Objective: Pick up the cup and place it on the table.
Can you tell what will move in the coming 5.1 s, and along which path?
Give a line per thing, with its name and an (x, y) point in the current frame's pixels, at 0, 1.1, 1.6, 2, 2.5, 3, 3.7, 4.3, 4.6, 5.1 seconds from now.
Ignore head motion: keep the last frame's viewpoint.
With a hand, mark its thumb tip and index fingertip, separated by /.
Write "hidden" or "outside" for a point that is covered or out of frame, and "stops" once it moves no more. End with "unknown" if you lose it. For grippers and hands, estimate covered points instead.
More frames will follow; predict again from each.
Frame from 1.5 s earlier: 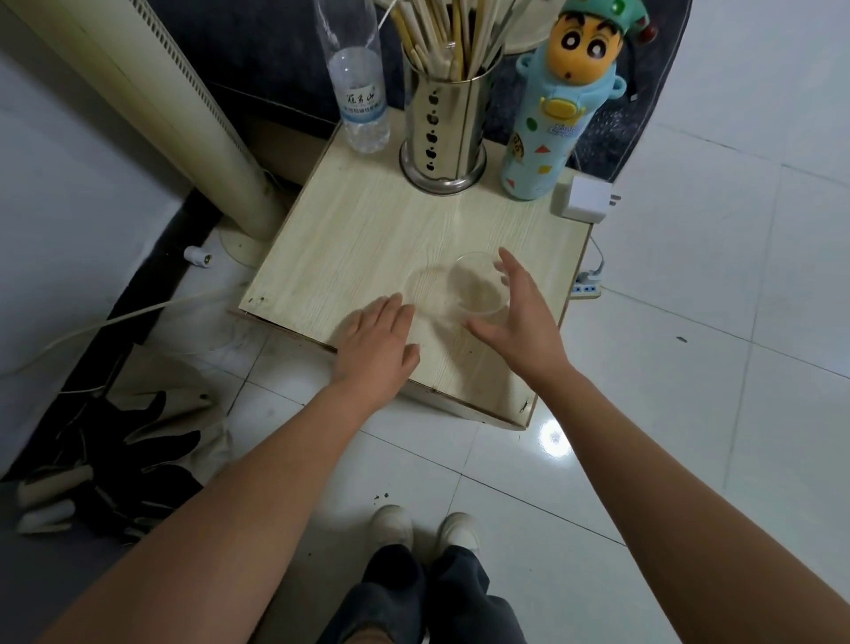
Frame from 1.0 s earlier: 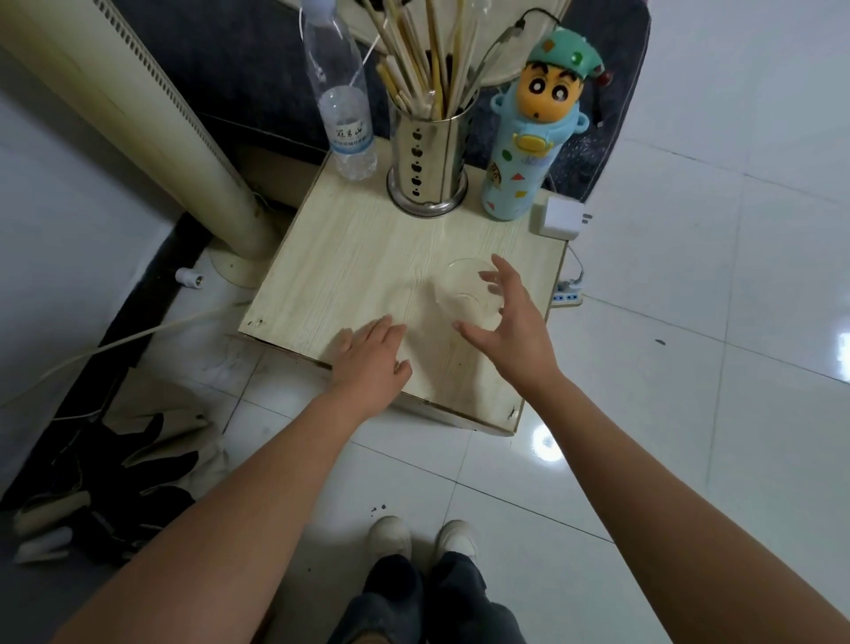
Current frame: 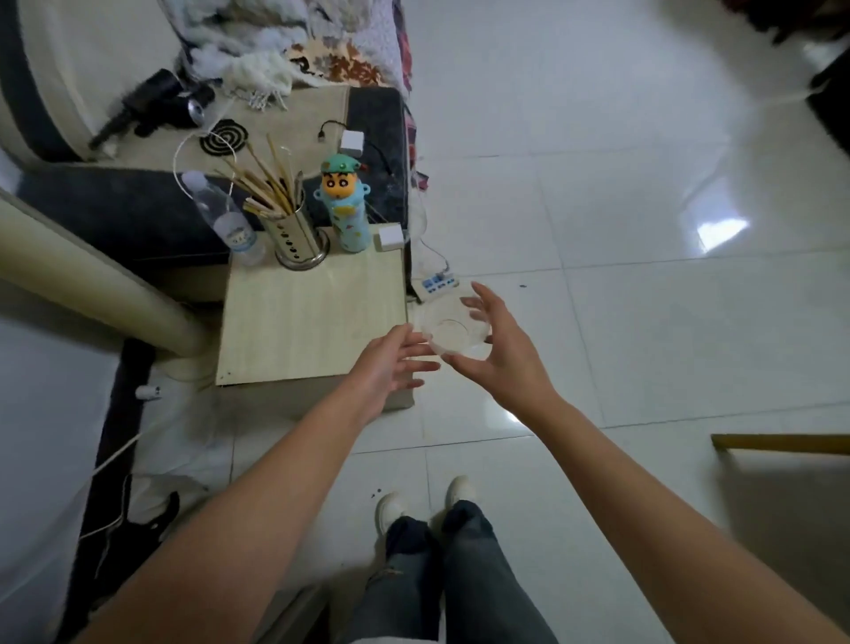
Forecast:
clear plastic cup: (450, 325) outside outside outside hidden hidden hidden hidden hidden hidden
left hand: (407, 326)/(432, 339) outside outside outside outside unknown
right hand: (436, 352)/(471, 279) outside outside outside unknown

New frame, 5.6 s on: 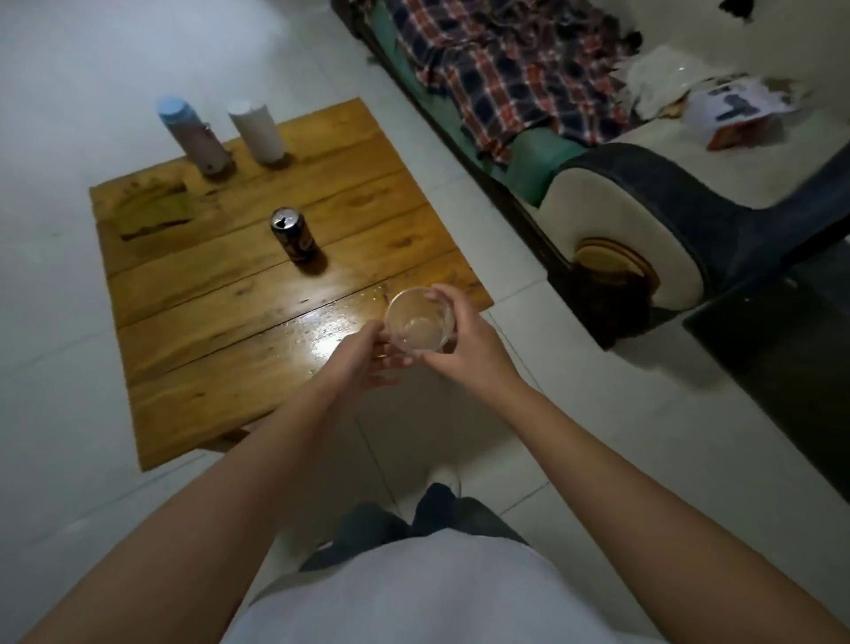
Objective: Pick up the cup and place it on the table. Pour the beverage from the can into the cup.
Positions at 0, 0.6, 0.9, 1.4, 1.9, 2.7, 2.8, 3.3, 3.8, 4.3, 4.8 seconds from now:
clear plastic cup: (420, 323) (341, 320) (313, 304) (280, 265) (285, 264) (272, 277) (268, 275) (259, 273) (254, 270) (224, 194) (242, 170)
blue beverage can: (295, 235) (295, 235) (295, 235) (295, 235) (295, 235) (295, 235) (295, 235) (295, 235) (292, 222) (270, 130) (280, 96)
left hand: (386, 323)/(408, 336) (310, 335)/(340, 339) (291, 334)/(315, 329) (270, 298)/(287, 295) (289, 292)/(275, 261) (288, 290)/(266, 271) (284, 289)/(260, 271) (277, 285)/(252, 271) (274, 282)/(247, 268) (245, 211)/(215, 196) (263, 182)/(226, 139)
right hand: (409, 351)/(431, 284) (341, 350)/(340, 285) (311, 333)/(311, 273) (276, 287)/(278, 237) (284, 282)/(279, 238) (310, 262)/(308, 230) (307, 255)/(311, 223) (288, 252)/(299, 219) (281, 240)/(290, 204) (260, 158)/(261, 99) (271, 128)/(262, 47)

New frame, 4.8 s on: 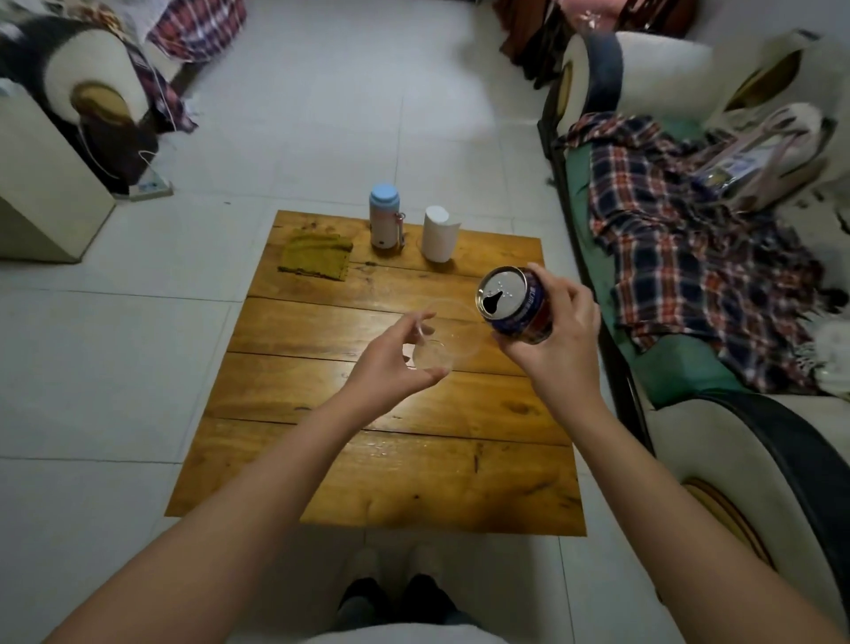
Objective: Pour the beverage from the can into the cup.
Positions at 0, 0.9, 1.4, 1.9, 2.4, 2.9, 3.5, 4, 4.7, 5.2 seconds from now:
clear plastic cup: (437, 345) (452, 338) (454, 333) (451, 330) (443, 328) (442, 328) (444, 332) (445, 339) (446, 347) (447, 351)
blue beverage can: (515, 304) (530, 298) (534, 291) (528, 288) (528, 282) (526, 284) (524, 287) (523, 295) (524, 301) (526, 304)
left hand: (451, 369)/(438, 308) (456, 374)/(441, 312) (459, 369)/(442, 310) (456, 364)/(439, 307) (452, 361)/(432, 304) (450, 362)/(431, 305) (454, 367)/(434, 308) (455, 374)/(435, 316) (455, 382)/(437, 326) (457, 384)/(437, 330)
right hand: (492, 332)/(528, 265) (514, 328)/(539, 257) (520, 323)/(539, 249) (518, 318)/(529, 245) (517, 314)/(530, 239) (514, 316)/(527, 243) (513, 318)/(523, 244) (513, 325)/(522, 253) (513, 331)/(518, 261) (518, 335)/(519, 263)

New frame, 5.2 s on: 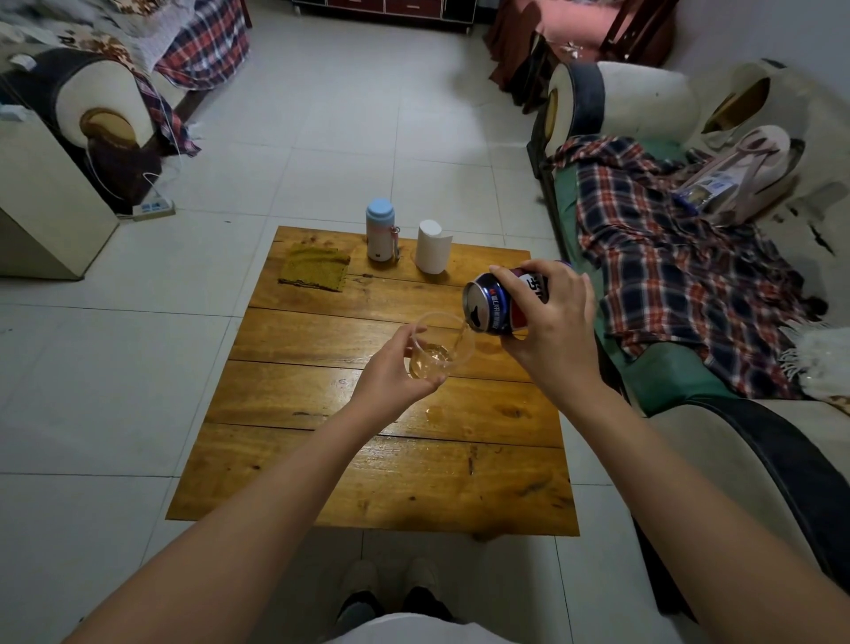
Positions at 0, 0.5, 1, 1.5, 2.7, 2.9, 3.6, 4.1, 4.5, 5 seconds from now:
clear plastic cup: (438, 347) (440, 347) (440, 347) (441, 346) (433, 348) (431, 350) (411, 360) (393, 381) (393, 388) (391, 388)
blue beverage can: (509, 300) (509, 301) (508, 299) (505, 298) (495, 307) (498, 304) (506, 330) (474, 371) (466, 384) (462, 383)
left hand: (448, 377)/(429, 327) (449, 378)/(431, 327) (449, 377)/(432, 328) (451, 375)/(433, 328) (446, 376)/(426, 327) (444, 375)/(423, 326) (425, 379)/(403, 338) (405, 397)/(385, 367) (403, 403)/(383, 373) (403, 403)/(384, 376)
right hand: (503, 329)/(501, 262) (501, 329)/(497, 265) (501, 326)/(494, 265) (500, 322)/(492, 265) (483, 338)/(494, 271) (478, 331)/(505, 268) (484, 346)/(526, 301) (457, 384)/(491, 347) (450, 397)/(481, 362) (446, 396)/(475, 361)

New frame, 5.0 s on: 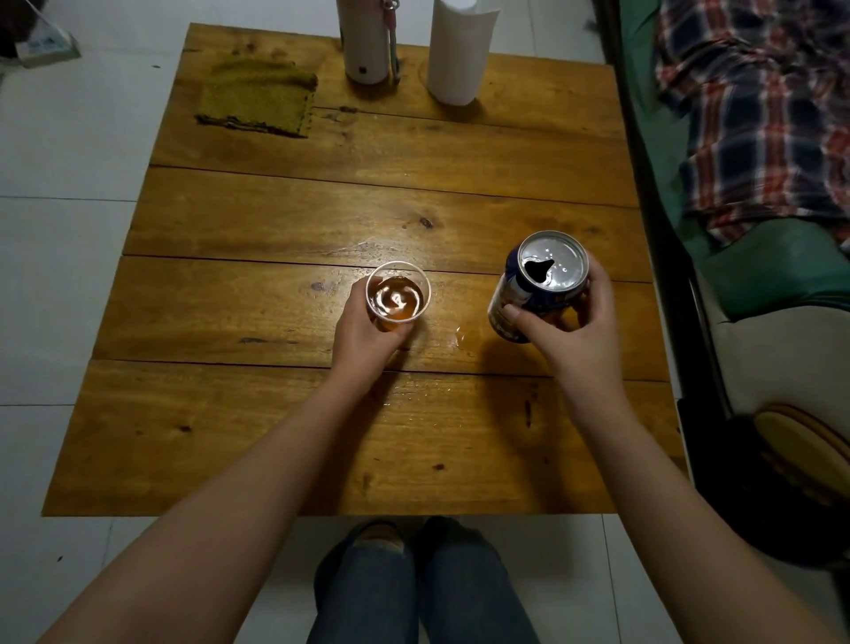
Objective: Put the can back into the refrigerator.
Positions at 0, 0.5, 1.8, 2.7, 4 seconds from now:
blue beverage can: (537, 285) (558, 245) hidden hidden hidden
left hand: (418, 321)/(385, 277) (384, 318)/(350, 272) outside unknown
right hand: (507, 313)/(563, 242) (519, 280)/(590, 185) unknown

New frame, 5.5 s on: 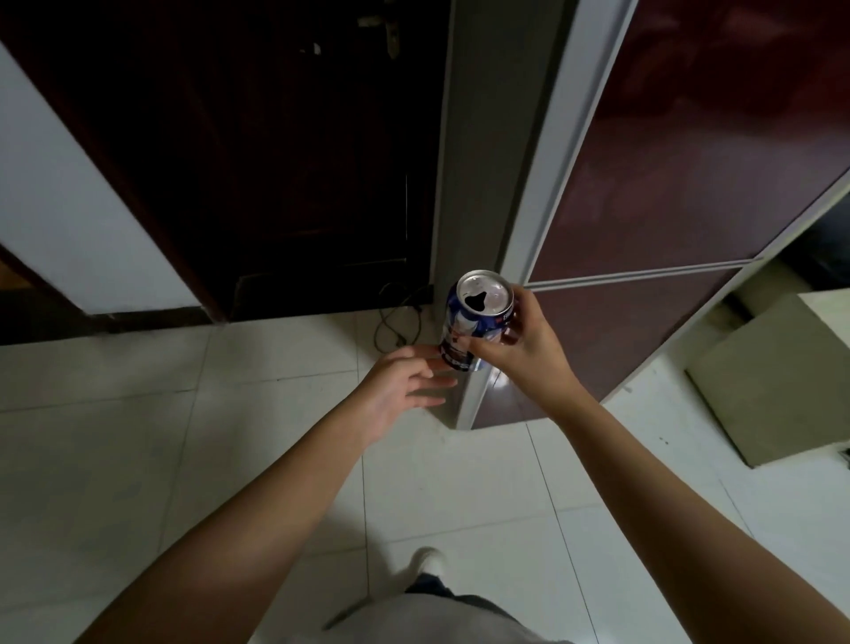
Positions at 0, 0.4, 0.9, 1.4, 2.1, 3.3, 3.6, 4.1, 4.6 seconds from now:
blue beverage can: (475, 320) (491, 259) (535, 216) (613, 192) (612, 184) (611, 249) (639, 286) (749, 406) outside
maroon upper refrigerator door: (684, 139) (684, 139) (684, 139) (684, 139) (766, 120) (738, 165) (729, 187) (759, 229) (842, 257)
left hand: (427, 377)/(444, 357) (441, 313)/(460, 296) (472, 265)/(498, 254) (515, 208)/(522, 197) (538, 180)/(530, 183) (558, 205)/(541, 210) (585, 228)/(566, 227) (690, 316)/(670, 304) outside/(831, 391)
right hand: (458, 343)/(487, 288) (475, 275)/(505, 230) (517, 225)/(561, 191) (591, 195)/(646, 168) (590, 187)/(647, 162) (590, 249)/(647, 230) (617, 286)/(682, 267) (723, 402)/(815, 394) outside

